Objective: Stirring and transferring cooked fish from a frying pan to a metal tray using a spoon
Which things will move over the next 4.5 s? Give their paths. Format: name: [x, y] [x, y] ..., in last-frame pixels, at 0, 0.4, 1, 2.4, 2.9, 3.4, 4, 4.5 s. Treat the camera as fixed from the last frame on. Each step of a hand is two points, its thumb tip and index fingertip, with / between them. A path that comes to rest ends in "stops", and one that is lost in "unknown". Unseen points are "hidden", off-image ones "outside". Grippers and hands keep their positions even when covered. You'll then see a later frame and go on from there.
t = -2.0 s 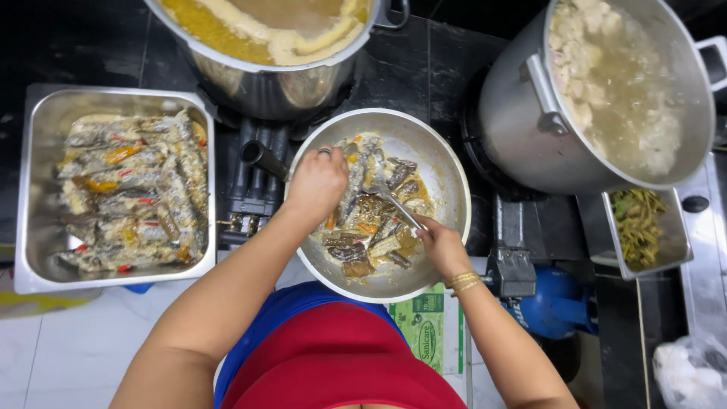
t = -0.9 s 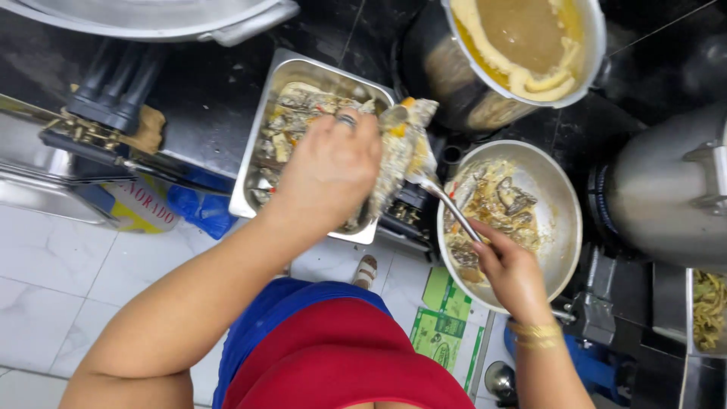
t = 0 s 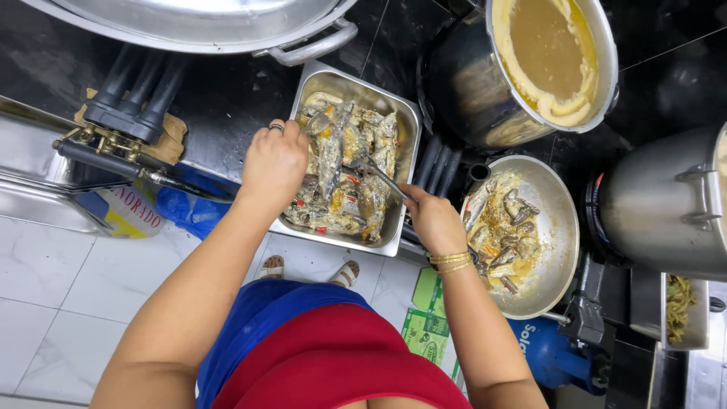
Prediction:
large metal skimmer with black handle: [390, 182] [407, 169] [409, 209] [394, 229] [416, 196] [415, 186] [412, 175] [417, 198]
small metal spoon: hidden hidden [287, 177] [275, 152] [290, 159] [277, 166] [288, 171] [307, 170]
left hand: [298, 141]/[297, 146] [298, 139]/[298, 142] [277, 192]/[281, 186] [253, 169]/[256, 166] [267, 176]/[273, 171] [252, 184]/[259, 178] [261, 187]/[268, 181] [280, 187]/[287, 180]
right hand: [407, 202]/[400, 189] [423, 182]/[413, 172] [431, 238]/[423, 219] [420, 261]/[411, 242] [440, 237]/[428, 215] [427, 219]/[424, 196] [427, 204]/[420, 182] [437, 225]/[424, 207]

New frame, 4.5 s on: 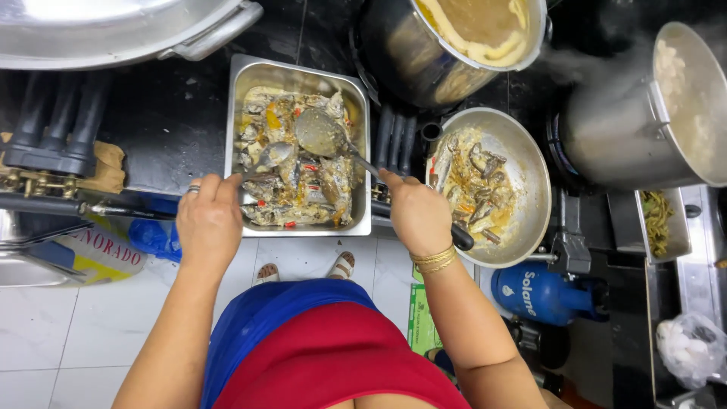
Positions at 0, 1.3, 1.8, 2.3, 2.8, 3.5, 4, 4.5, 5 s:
large metal skimmer with black handle: [373, 170] [516, 224] [525, 228] [499, 209] [511, 210] [531, 221] [411, 200] [389, 209] [356, 207]
small metal spoon: [256, 167] hidden hidden hidden hidden [337, 176] [235, 206] [221, 222] [221, 219]
whole silvery cooked fish: [443, 166] [443, 166] [443, 166] [450, 158] [467, 157] [480, 173] [328, 171] [311, 176] [268, 186]
left hand: [231, 190]/[237, 182] [457, 163]/[454, 163] [451, 159]/[448, 160] [447, 155]/[445, 154] [456, 149]/[454, 149] [323, 200]/[324, 185] [223, 238]/[224, 226] [210, 255]/[213, 241] [209, 252]/[211, 238]
right hand: [398, 193]/[382, 177] [517, 220]/[511, 229] [551, 227]/[536, 234] [509, 221]/[501, 213] [522, 225]/[515, 215] [559, 243]/[551, 228] [434, 214]/[424, 202] [413, 222]/[401, 210] [378, 217]/[365, 207]

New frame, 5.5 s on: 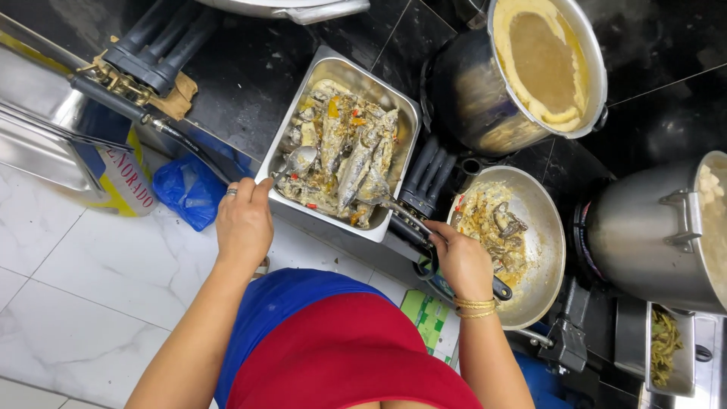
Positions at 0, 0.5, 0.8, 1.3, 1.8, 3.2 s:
large metal skimmer with black handle: [418, 223] [421, 225] [388, 205] [372, 185] [381, 165] [407, 166]
small metal spoon: [283, 172] [267, 165] [276, 166] [270, 156] [268, 159] [285, 162]
whole silvery cooked fish: [357, 168] [353, 167] [318, 155] [300, 153] [299, 150] [304, 155]
left hand: [261, 195]/[269, 184] [244, 190]/[251, 178] [254, 191]/[261, 179] [249, 182]/[255, 172] [255, 178]/[258, 174] [264, 189]/[267, 177]
right hand: [433, 239]/[425, 227] [435, 238]/[427, 225] [406, 218]/[396, 208] [386, 196]/[382, 193] [398, 166]/[397, 181] [430, 196]/[421, 176]

